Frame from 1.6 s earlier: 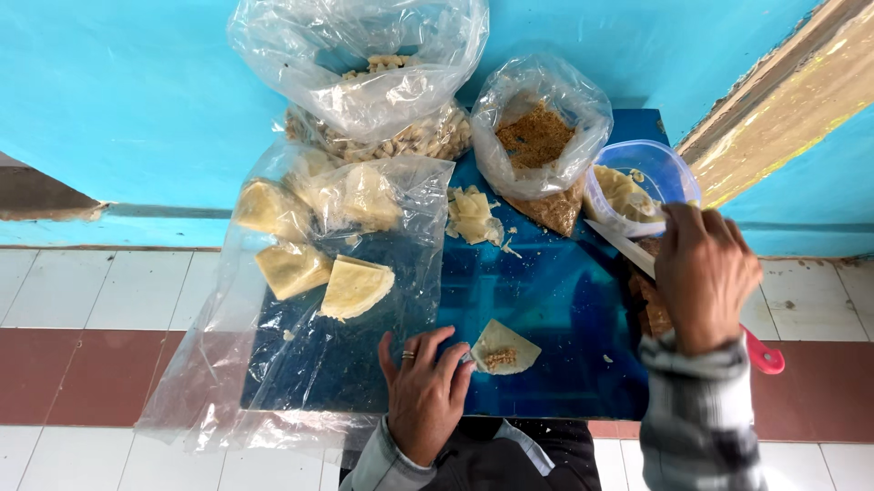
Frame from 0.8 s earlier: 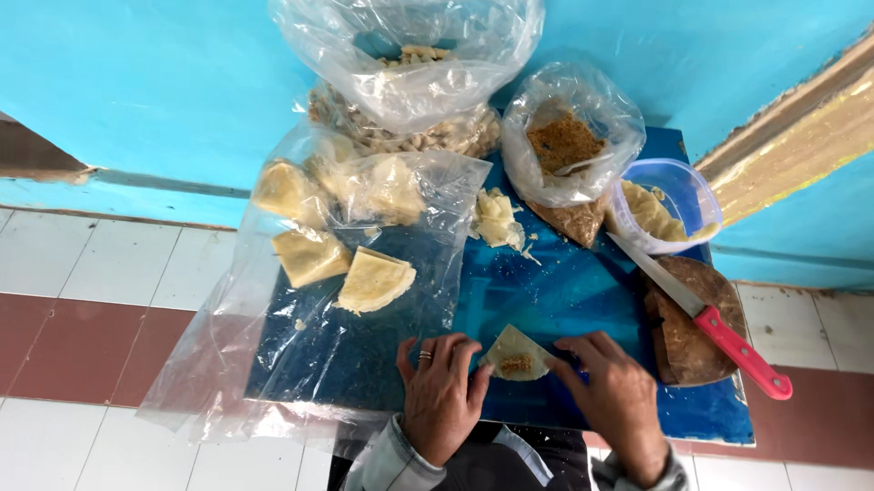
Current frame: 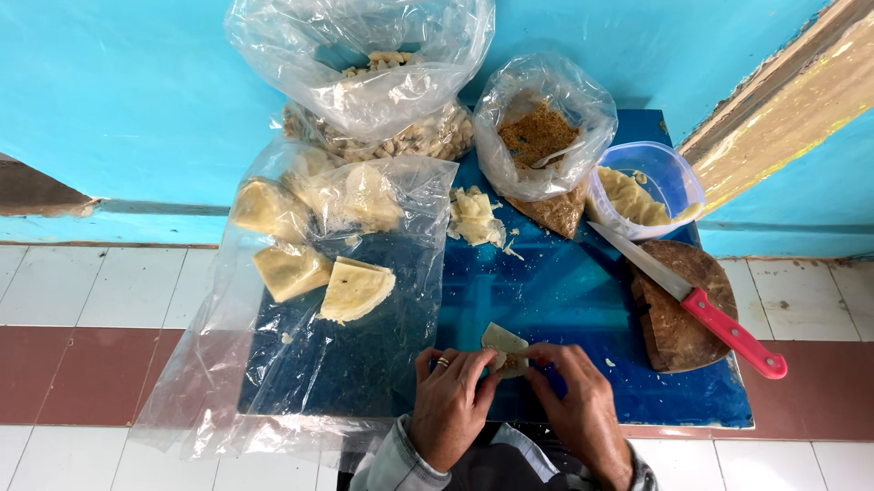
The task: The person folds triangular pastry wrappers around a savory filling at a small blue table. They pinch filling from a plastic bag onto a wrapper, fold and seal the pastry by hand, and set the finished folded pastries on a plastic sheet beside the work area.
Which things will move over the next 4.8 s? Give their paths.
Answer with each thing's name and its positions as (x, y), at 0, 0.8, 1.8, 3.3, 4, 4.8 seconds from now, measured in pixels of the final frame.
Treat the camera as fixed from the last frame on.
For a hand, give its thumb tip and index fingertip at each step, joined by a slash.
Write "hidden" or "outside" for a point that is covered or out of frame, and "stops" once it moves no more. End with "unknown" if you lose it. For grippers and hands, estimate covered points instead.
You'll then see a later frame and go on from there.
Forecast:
triangular pastry wrapper: (505, 351) (496, 347) (493, 342) (490, 330) (482, 321) (374, 43)
left hand: (495, 377)/(492, 351) (486, 377)/(494, 362) (484, 357)/(482, 348) (485, 340)/(480, 337) (479, 333)/(474, 319) (360, 33)/outside
right hand: (527, 370)/(533, 348) (509, 373)/(511, 345) (498, 364)/(498, 350) (501, 344)/(500, 326) (494, 345)/(485, 303) (517, 364)/(517, 338)

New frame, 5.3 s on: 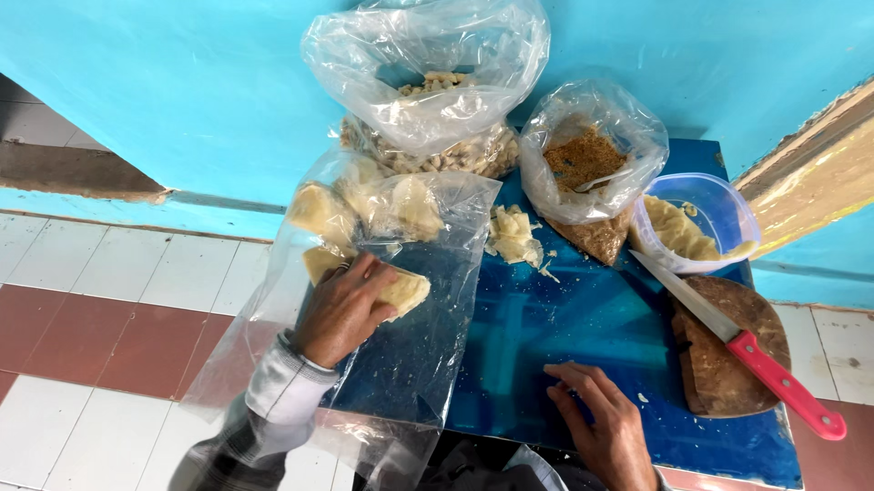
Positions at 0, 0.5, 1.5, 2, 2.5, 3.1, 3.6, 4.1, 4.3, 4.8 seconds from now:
triangular pastry wrapper: hidden (394, 288) (529, 371) (516, 368) (510, 362) stops
left hand: (394, 313)/(392, 279) (387, 293)/(386, 285) (539, 431)/(541, 394) (514, 411)/(510, 380) (505, 398)/(499, 373) (506, 400)/(500, 376) (506, 398)/(502, 375) (506, 397)/(502, 372) (506, 396)/(502, 373) (497, 390)/(494, 375)
right hand: (554, 395)/(555, 371) (548, 394)/(545, 376) (655, 263)/(677, 240) (647, 258)/(669, 241) (542, 361)/(513, 340) (561, 357)/(534, 355) (551, 363)/(522, 344) (565, 394)/(523, 365) (561, 395)/(540, 376) (556, 376)/(532, 358)

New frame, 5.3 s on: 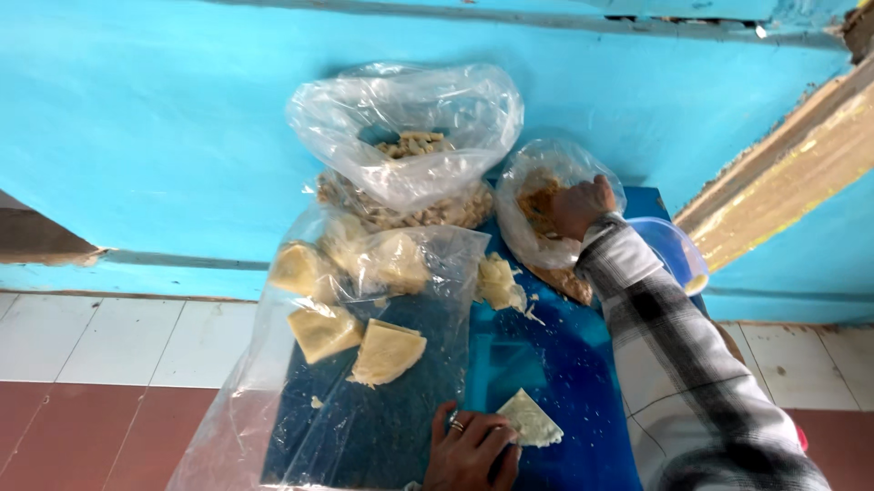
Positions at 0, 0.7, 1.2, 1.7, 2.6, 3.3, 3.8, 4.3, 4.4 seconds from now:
small plastic spoon: (549, 219) (531, 203) (548, 214) (548, 201) (538, 424) (539, 425) (532, 417) (572, 322) (582, 247)
left hand: (512, 447)/(507, 438) (502, 419)/(496, 412) unknown
right hand: (566, 219)/(567, 221) (531, 201)/(534, 190) (556, 204)/(566, 196) (562, 195)/(568, 195) (567, 440)/(563, 425) (577, 440)/(569, 419) (558, 426)/(553, 411) (604, 334)/(606, 324) (610, 254)/(608, 246)

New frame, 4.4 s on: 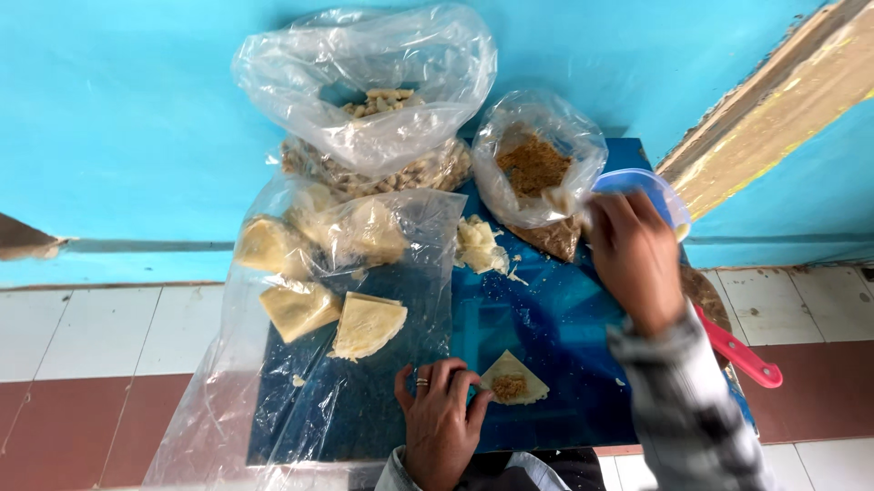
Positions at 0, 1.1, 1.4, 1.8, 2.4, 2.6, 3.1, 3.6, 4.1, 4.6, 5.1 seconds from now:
triangular pastry wrapper: (512, 381) (517, 383) (514, 381) (511, 374) (511, 367) (510, 367) (511, 365) (513, 364) (512, 354) (492, 361) (357, 38)
small plastic spoon: (564, 202) (525, 177) stops
left hand: (491, 397)/(476, 386) (508, 412)/(509, 394) (501, 401)/(508, 391) (502, 382)/(503, 375) (507, 385)/(510, 374) (500, 370)/(499, 370) (505, 375)/(503, 370) (508, 369)/(506, 363) (497, 364)/(507, 355) (490, 361)/(482, 367) (326, 396)/(310, 371)
right hand: (593, 206)/(590, 198) (529, 413)/(542, 388) (526, 421)/(525, 391) (516, 387)/(523, 377) (516, 375)/(522, 368) (519, 382)/(514, 375) (516, 368)/(529, 358) (520, 368)/(522, 358) (535, 371)/(522, 344) (505, 379)/(497, 352) (409, 99)/(375, 50)

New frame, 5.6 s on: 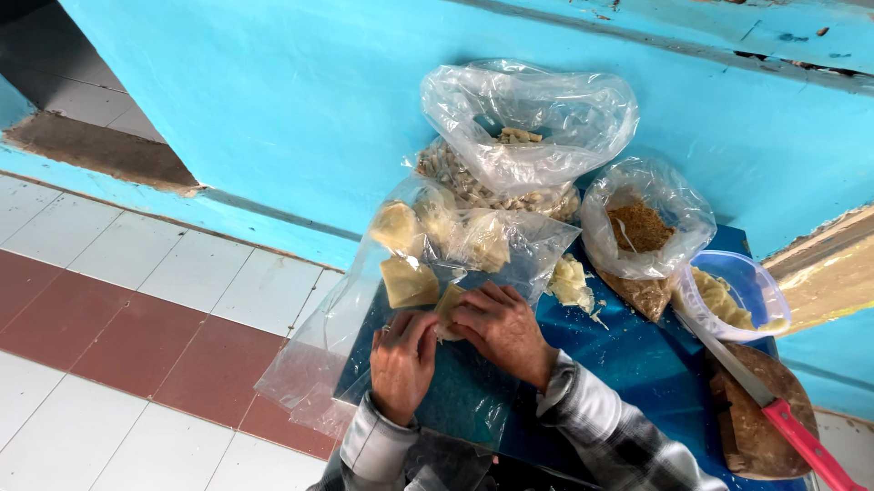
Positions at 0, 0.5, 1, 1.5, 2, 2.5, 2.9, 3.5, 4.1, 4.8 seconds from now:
triangular pastry wrapper: (455, 311) (454, 307) (478, 279) (577, 388) (578, 397) stops
left hand: (433, 327)/(435, 319) (459, 344)/(455, 315) (458, 348)/(456, 323) (561, 398)/(569, 376) (556, 407)/(558, 403) (551, 405)/(554, 401) (553, 407)/(554, 404) (553, 406)/(553, 401) stops
right hand: (458, 330)/(457, 321) (463, 309)/(463, 304) (490, 268)/(482, 270) (600, 433)/(584, 388) (689, 325)/(713, 317) (712, 321)/(722, 313) (709, 344)/(689, 318) (620, 404)/(585, 359) (607, 402)/(576, 367) (616, 398)/(590, 369)

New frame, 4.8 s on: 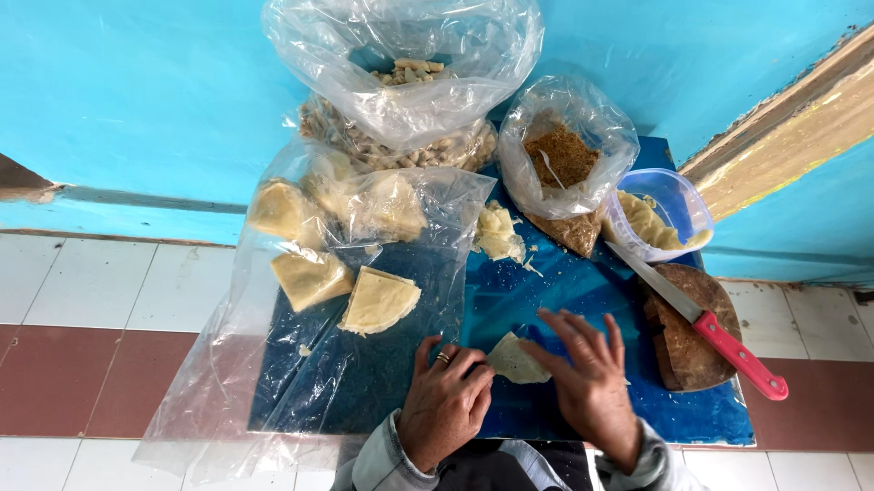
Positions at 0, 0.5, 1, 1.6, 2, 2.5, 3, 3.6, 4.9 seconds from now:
small plastic spoon: (550, 166) (550, 166) (544, 150) (562, 149) (575, 149) (583, 172) (542, 363) (532, 378) (557, 169)
left hand: (488, 385)/(488, 381) (483, 379)/(482, 370) (482, 372)/(477, 372) (486, 363)/(479, 370) (488, 367)/(480, 360) (488, 374)/(483, 364) (498, 380)/(487, 378) (514, 393)/(499, 369) (490, 376)/(482, 375)
right hand: (556, 365)/(524, 342) (612, 205)/(603, 186) (546, 160)/(542, 142) (550, 168)/(538, 169) (611, 142)/(593, 147) (610, 171)/(599, 168) (569, 369)/(561, 359) (577, 401)/(557, 369) (573, 272)/(586, 267)

